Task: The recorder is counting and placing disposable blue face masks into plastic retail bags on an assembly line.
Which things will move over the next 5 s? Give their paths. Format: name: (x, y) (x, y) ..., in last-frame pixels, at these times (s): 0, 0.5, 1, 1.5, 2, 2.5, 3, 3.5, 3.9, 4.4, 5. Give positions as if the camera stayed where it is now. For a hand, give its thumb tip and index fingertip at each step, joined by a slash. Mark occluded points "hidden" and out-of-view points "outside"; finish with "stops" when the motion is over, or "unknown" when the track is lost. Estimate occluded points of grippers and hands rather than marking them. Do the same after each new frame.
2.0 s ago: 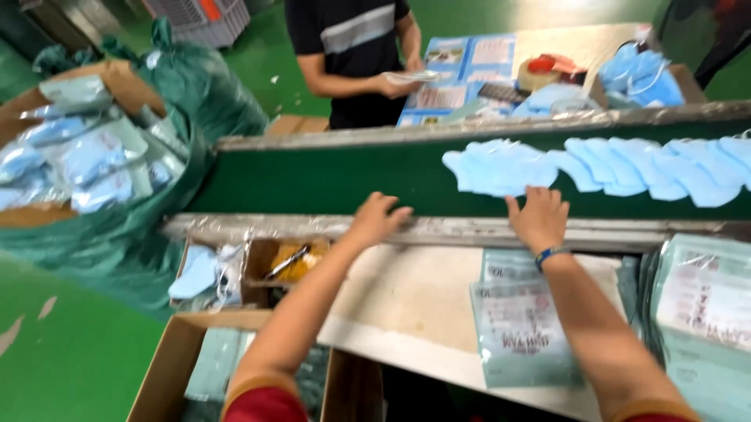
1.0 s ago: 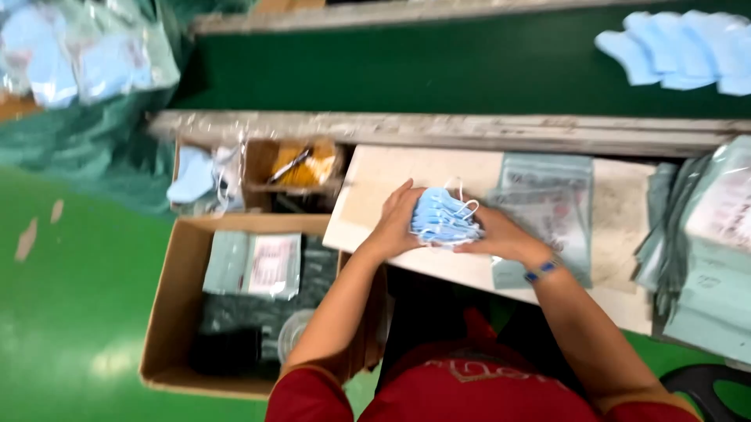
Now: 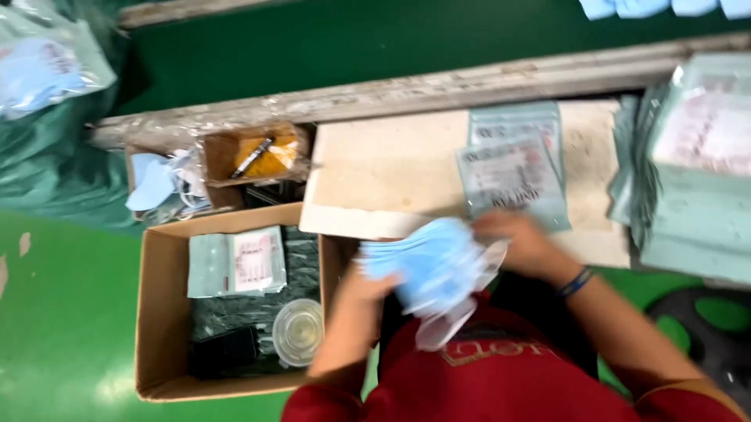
stack of blue face masks: (428, 265) (529, 298) (490, 254) (466, 215) (510, 261) (509, 298) (514, 299) (528, 294) (528, 281) (517, 274) (38, 93)
printed teal plastic retail bag: (512, 185) (510, 184) (509, 206) (530, 172) (498, 270) (508, 289) (513, 292) (527, 288) (527, 270) (514, 265) (46, 90)
left hand: (420, 267)/(416, 238) (514, 302)/(509, 284) (475, 250)/(478, 235) (464, 225)/(468, 200) (511, 292)/(523, 268) (485, 271)/(477, 240) (489, 280)/(480, 273) (479, 289)/(466, 290) (496, 271)/(494, 265) (497, 270)/(489, 261) (217, 142)/(218, 129)
right hand: (480, 256)/(474, 235) (524, 228)/(526, 219) (526, 217)/(507, 215) (479, 228)/(474, 193) (486, 288)/(483, 242) (514, 272)/(507, 266) (530, 271)/(526, 265) (562, 271)/(553, 262) (549, 266)/(542, 256) (547, 255)/(540, 244) (529, 207)/(528, 211)

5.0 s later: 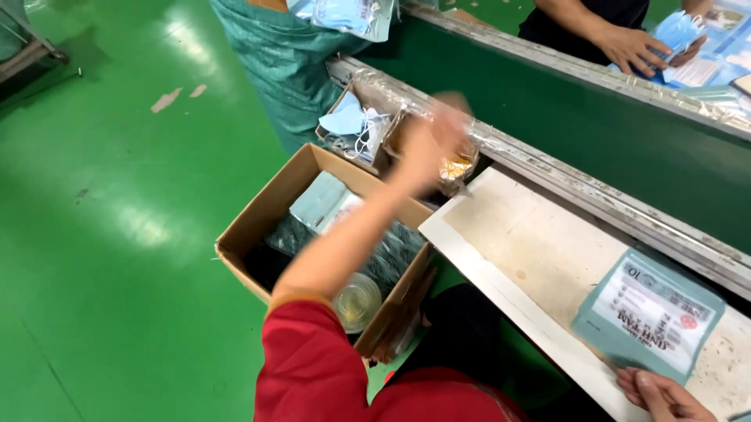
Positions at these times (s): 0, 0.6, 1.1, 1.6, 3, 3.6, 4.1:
stack of blue face masks: outside outside outside outside (528, 272) (639, 230) (607, 251)
left hand: (458, 126)/(462, 117) (530, 281)/(537, 271) (532, 281)/(535, 271) outside/(708, 170) (487, 279)/(489, 251) (582, 258)/(591, 236) (571, 268)/(573, 229)
right hand: (642, 373)/(635, 376) (725, 371)/(739, 352) outside outside outside (569, 284)/(577, 258) (627, 288)/(627, 254)

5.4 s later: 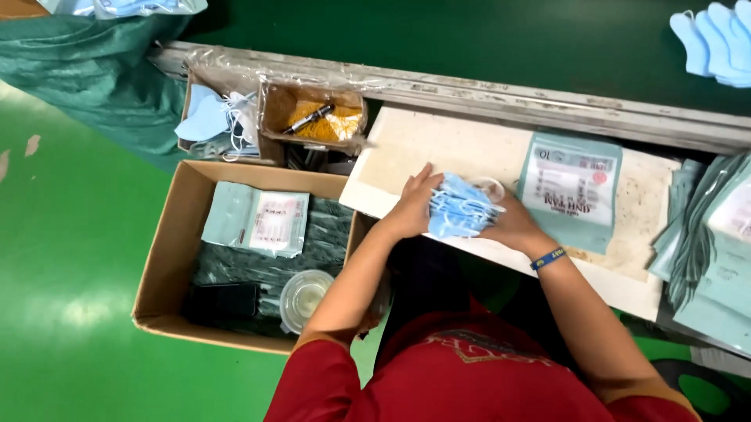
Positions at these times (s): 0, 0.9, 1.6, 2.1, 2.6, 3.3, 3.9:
stack of blue face masks: (461, 206) (512, 186) (540, 288) (538, 299) (503, 229) (519, 218) (544, 300)
printed teal plastic retail bag: (568, 190) (568, 190) (568, 190) (601, 193) (571, 227) (584, 210) (570, 287)
left hand: (451, 225)/(454, 189) (475, 226)/(465, 160) (530, 287)/(547, 253) (525, 299)/(549, 284) (504, 224)/(505, 210) (509, 222)/(518, 212) (529, 270)/(523, 260)
right hand: (474, 235)/(476, 201) (491, 217)/(484, 196) (558, 239)/(561, 230) (567, 221)/(557, 203) (541, 211)/(536, 199) (518, 237)/(528, 201) (551, 275)/(548, 269)

